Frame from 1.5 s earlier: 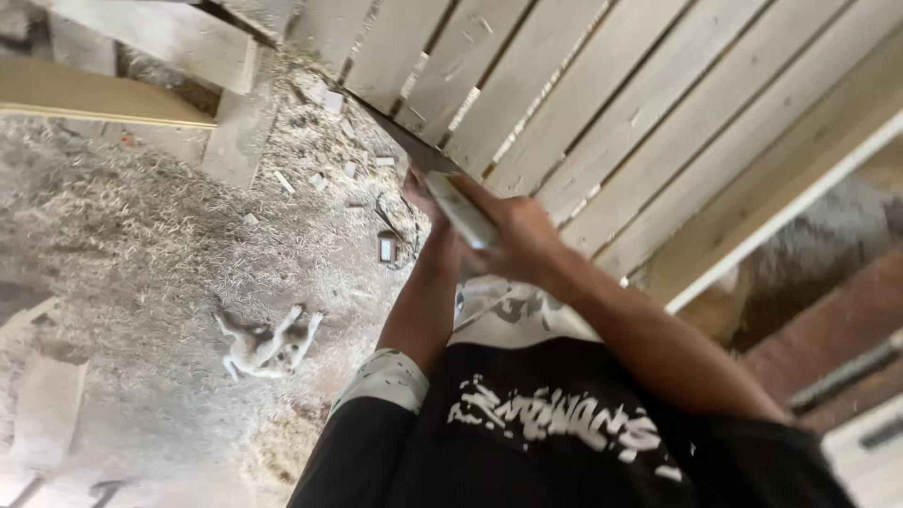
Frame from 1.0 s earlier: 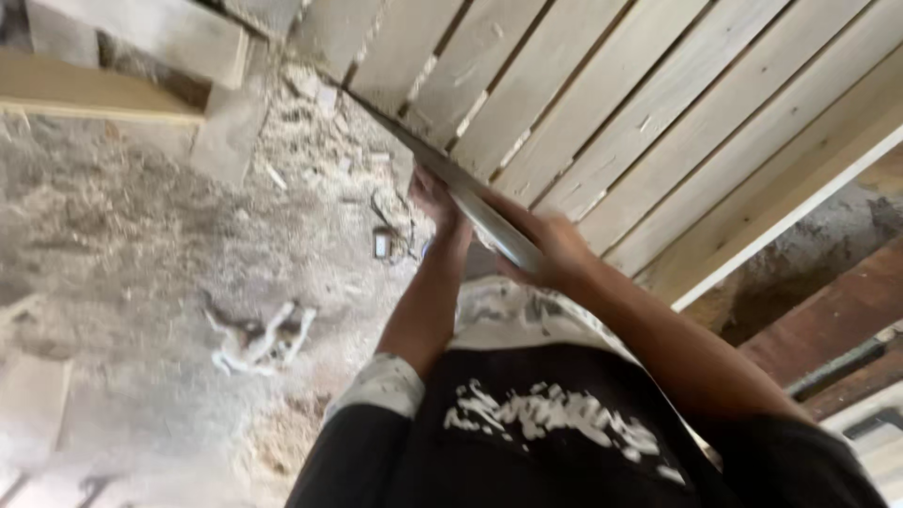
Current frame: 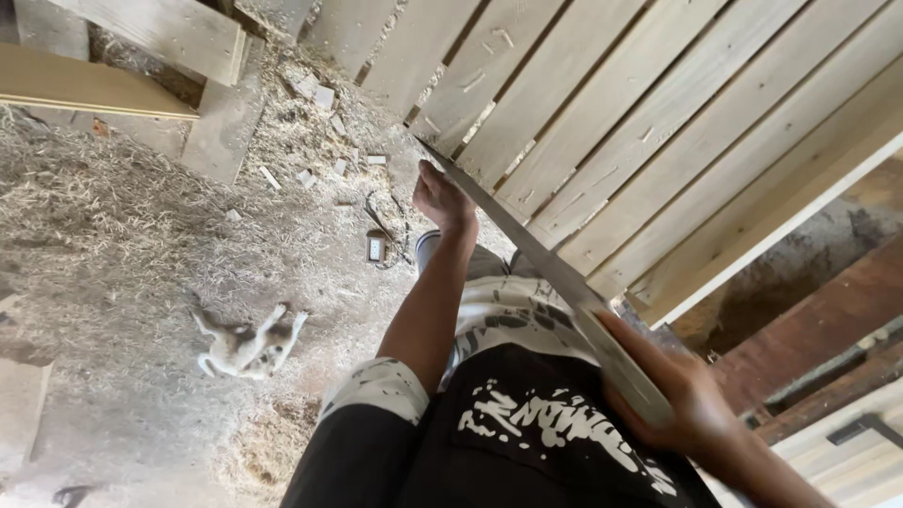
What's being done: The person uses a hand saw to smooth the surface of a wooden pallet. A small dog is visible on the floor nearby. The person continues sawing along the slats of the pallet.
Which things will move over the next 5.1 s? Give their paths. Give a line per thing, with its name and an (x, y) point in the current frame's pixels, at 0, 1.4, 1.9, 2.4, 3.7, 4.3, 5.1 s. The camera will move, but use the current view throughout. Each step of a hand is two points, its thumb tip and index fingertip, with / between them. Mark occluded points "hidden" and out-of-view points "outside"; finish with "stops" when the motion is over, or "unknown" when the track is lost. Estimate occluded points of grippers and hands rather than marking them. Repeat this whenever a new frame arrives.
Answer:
hand saw with green and cream handle: (550, 268) (450, 163) (464, 178) (527, 230) (380, 147) (516, 251) (427, 153)
left hand: (420, 162)/(449, 177) (418, 146)/(445, 167) (417, 142)/(441, 160) (415, 140)/(438, 153) (398, 140)/(423, 159) (418, 155)/(437, 168) (407, 149)/(435, 150)
right hand: (593, 369)/(583, 303) (491, 238)/(488, 180) (506, 242)/(500, 189) (551, 285)/(548, 229) (378, 193)/(376, 151) (548, 321)/(550, 259) (487, 246)/(484, 191)

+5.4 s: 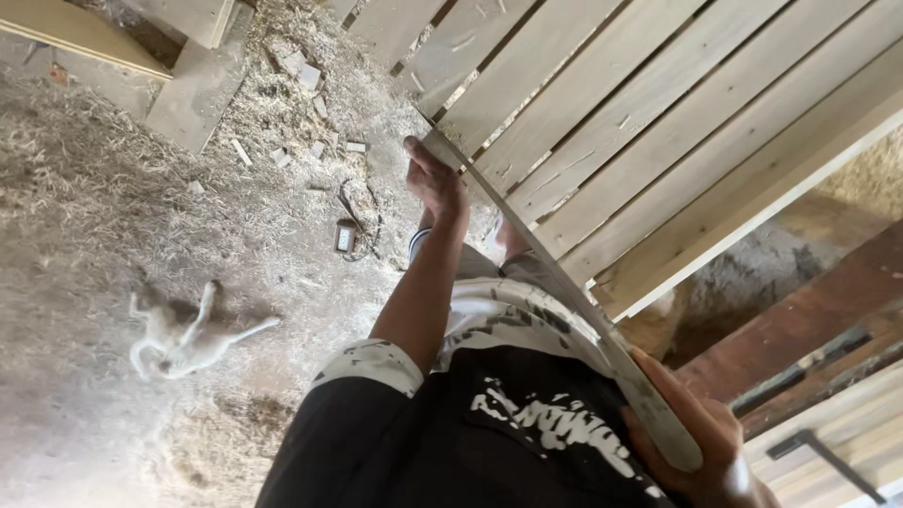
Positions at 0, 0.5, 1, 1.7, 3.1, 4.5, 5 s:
hand saw with green and cream handle: (567, 286) (545, 258) (521, 226) (571, 274) (503, 203) (290, 114) (299, 12)
left hand: (407, 143)/(435, 152) (401, 134)/(435, 149) (392, 138)/(424, 163) (388, 137)/(420, 164) (398, 134)/(427, 165) unknown
right hand: (608, 380)/(618, 324) (582, 357)/(593, 293) (553, 331)/(562, 263) (610, 373)/(624, 320) (544, 293)/(551, 239) (327, 176)/(280, 84) (248, 182)/(208, 138)

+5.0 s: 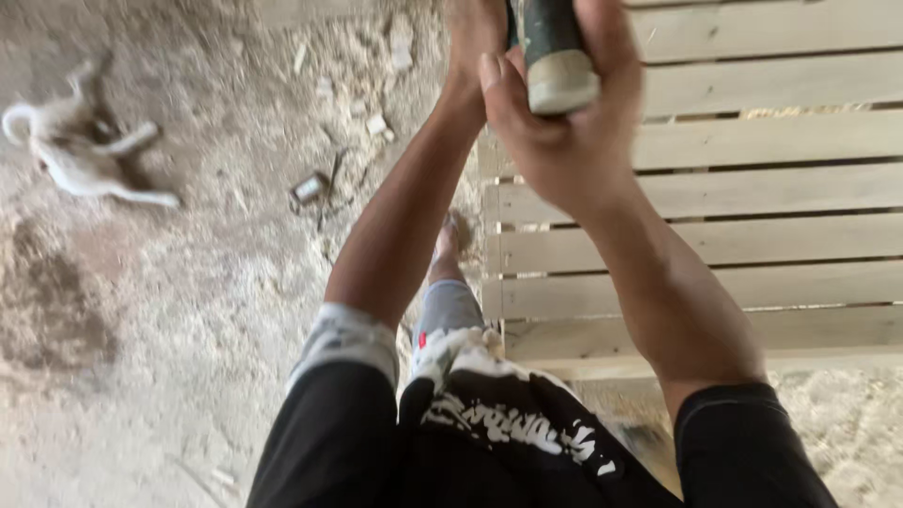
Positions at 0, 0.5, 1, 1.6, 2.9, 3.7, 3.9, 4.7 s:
hand saw with green and cream handle: (533, 28) (508, 50) (521, 11) (651, 79) (511, 81) (583, 90) (517, 33) (559, 78)
left hand: (496, 8)/outside (500, 20)/outside outside outside (486, 25)/(499, 14) (508, 24)/outside (495, 34)/outside (544, 25)/outside
right hand: (494, 71)/(538, 24) (497, 115)/(518, 19) (493, 92)/outside (536, 138)/(597, 30) (489, 142)/(498, 74) (534, 162)/(589, 63) (476, 100)/(494, 22) (524, 144)/(564, 64)

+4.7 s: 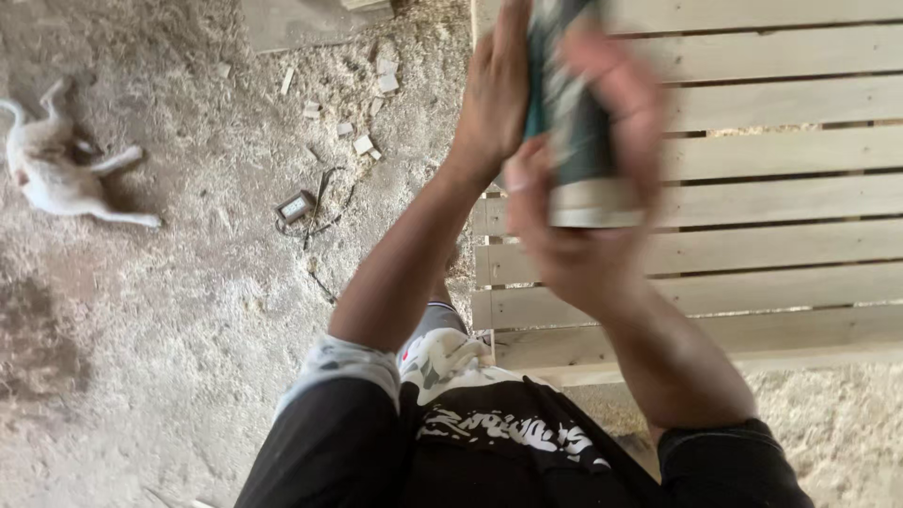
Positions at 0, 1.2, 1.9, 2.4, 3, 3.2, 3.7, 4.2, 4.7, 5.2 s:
hand saw with green and cream handle: (553, 106) (503, 142) (560, 180) (566, 183) (479, 297) (499, 339) (534, 383) (523, 411) (530, 340) (518, 299)
left hand: (536, 59)/(524, 26) (485, 86)/(509, 112) (534, 111)/(538, 80) (552, 112)/(559, 78) (533, 343)/(527, 338) (503, 322)/(499, 311) (475, 265)/(478, 259) (461, 258)/(456, 261) (465, 256)/(472, 254) (417, 217)/(422, 218)
right hand: (530, 162)/(573, 93) (484, 187)/(505, 128) (545, 242)/(578, 196) (543, 245)/(601, 190) (526, 416)/(544, 342) (526, 442)/(545, 386) outside/(580, 471) outside/(563, 497) (527, 441)/(555, 393) (475, 397)/(514, 343)

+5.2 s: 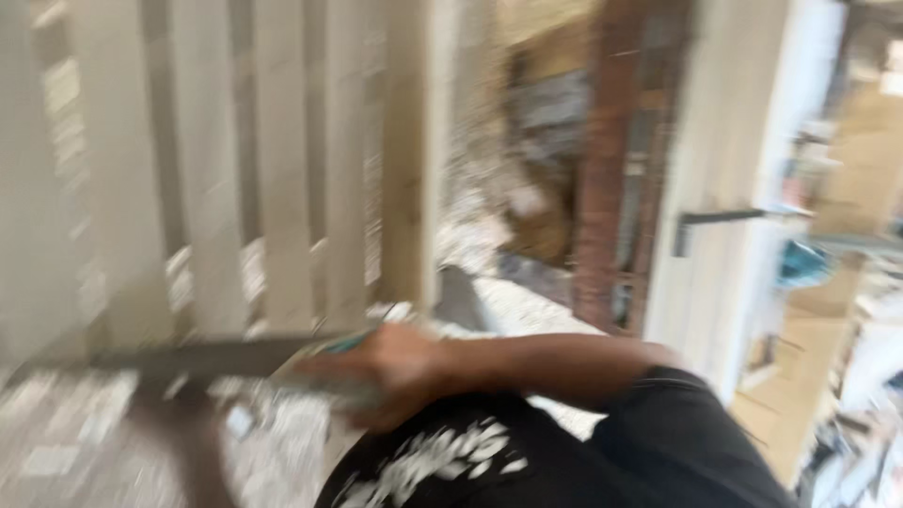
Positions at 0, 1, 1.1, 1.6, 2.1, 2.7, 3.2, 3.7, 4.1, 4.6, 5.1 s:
hand saw with green and cream handle: (233, 360) (287, 327) (250, 323) (226, 331) (294, 344) (337, 337) (236, 351) (151, 321) (382, 340) (308, 367) (123, 336)
left hand: (178, 367)/(186, 352) (261, 284)/(263, 285) (256, 283)/(259, 284) (234, 290)/(237, 289) (224, 296)/(224, 294) (222, 306)/(224, 299) (219, 303)/(213, 302) (218, 293)/(212, 291) (220, 300)/(214, 301) (187, 336)/(175, 335) (213, 324)/(205, 312)
right hand: (352, 422)/(298, 363) (373, 388)/(340, 333) (330, 372)/(295, 319) (300, 358)/(253, 322) (354, 370)/(298, 325) (432, 390)/(382, 346) (329, 403)/(270, 349) (256, 360)/(204, 320) (454, 377)/(409, 329) (402, 410)/(362, 354) (185, 383)/(155, 321)

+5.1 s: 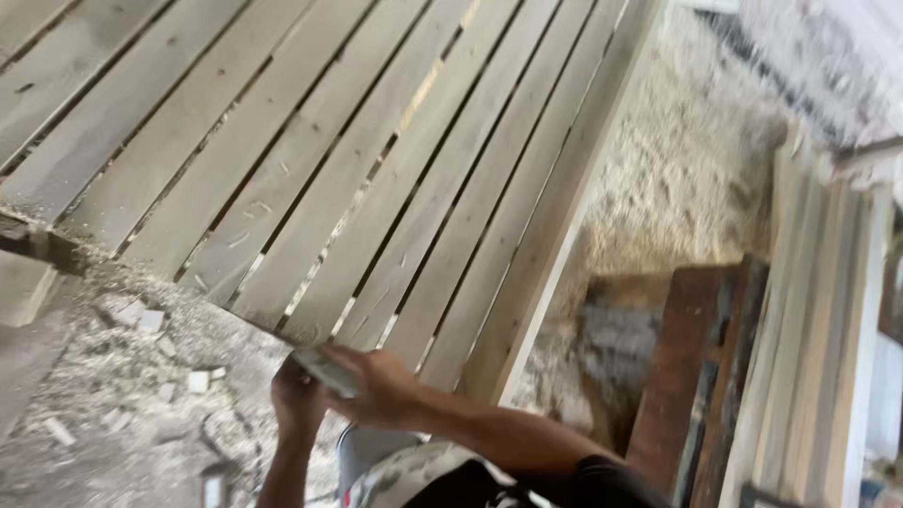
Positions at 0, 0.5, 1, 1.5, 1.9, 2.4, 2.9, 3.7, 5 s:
hand saw with green and cream handle: (296, 349) (433, 393) (322, 377) (343, 366) (473, 410) (396, 379) (455, 393) (429, 383) (308, 355)
left hand: (319, 372)/(315, 360) (322, 360)/(321, 352) (305, 352)/(308, 349) (328, 347)/(329, 343) (313, 343)/(315, 339) (306, 340)/(306, 336) (335, 371)/(339, 352) (314, 346)/(314, 343) (320, 336)/(329, 335)
right hand: (324, 400)/(317, 345) (485, 416)/(460, 376) (363, 418)/(346, 370) (393, 408)/(371, 369) (568, 482)/(546, 418) (456, 424)/(431, 372) (533, 464)/(512, 397) (523, 456)/(499, 393) (361, 383)/(332, 343)

